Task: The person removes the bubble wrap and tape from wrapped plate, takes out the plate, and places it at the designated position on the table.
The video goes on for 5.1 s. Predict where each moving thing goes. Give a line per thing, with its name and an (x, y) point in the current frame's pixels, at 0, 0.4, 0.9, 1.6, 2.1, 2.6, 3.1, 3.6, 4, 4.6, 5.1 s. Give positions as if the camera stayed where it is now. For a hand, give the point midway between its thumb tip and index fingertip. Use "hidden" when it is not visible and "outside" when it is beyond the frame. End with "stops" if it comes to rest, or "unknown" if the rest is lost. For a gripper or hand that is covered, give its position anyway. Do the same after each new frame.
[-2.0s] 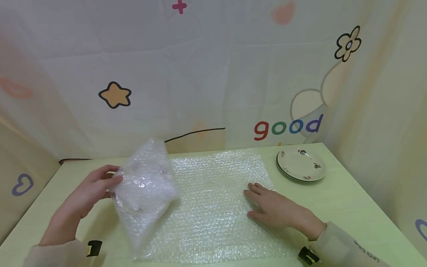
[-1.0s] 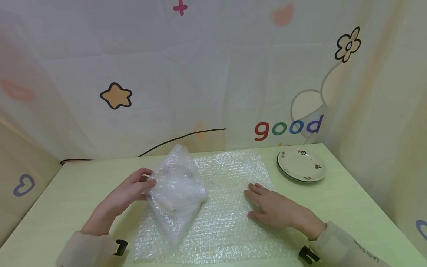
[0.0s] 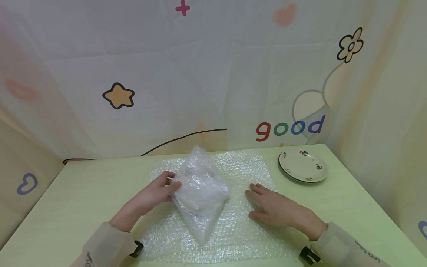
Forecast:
left hand: (185, 178) (189, 179) (190, 179) (195, 190) (199, 185) (206, 189) (207, 193) (207, 195) unknown

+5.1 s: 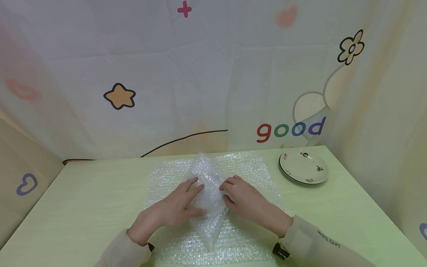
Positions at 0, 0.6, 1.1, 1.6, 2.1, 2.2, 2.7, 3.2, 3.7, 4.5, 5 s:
right hand: (224, 190) (223, 195) (224, 193) (224, 193) (225, 193) (225, 193) (224, 193) (224, 191) (231, 193) (236, 198) (233, 197)

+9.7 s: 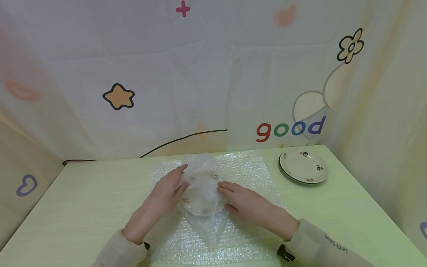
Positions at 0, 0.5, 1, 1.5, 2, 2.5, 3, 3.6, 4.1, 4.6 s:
clear bubble wrap sheet: (205, 197) (203, 196) (200, 195) (198, 196) (196, 195) (193, 196) (192, 195) (192, 197) (191, 200) (188, 203)
left hand: (192, 172) (181, 168) (175, 167) (170, 169) (160, 169) (157, 170) (164, 179) (178, 180) (182, 190) (178, 201)

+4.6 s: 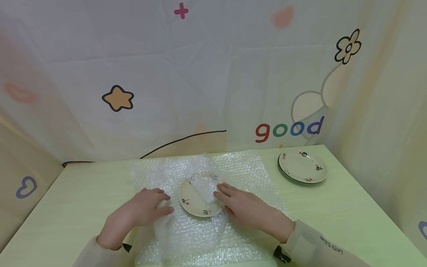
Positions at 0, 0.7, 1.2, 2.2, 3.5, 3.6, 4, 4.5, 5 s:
left hand: (178, 201) (172, 209) (169, 210) (162, 210) (176, 203) (177, 203) (181, 201) unknown

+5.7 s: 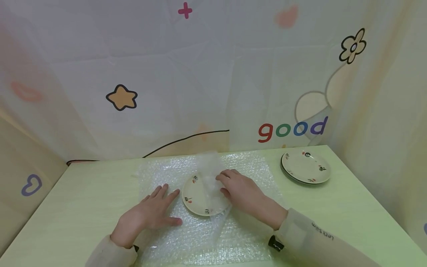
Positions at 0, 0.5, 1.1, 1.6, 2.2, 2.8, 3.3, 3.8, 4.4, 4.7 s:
clear bubble wrap sheet: (189, 206) (189, 206) (190, 205) (192, 205) (194, 204) (197, 204) (198, 204) stops
right hand: (221, 182) (214, 182) (217, 182) (224, 174) (234, 169) (239, 171) (241, 175) (243, 178) stops

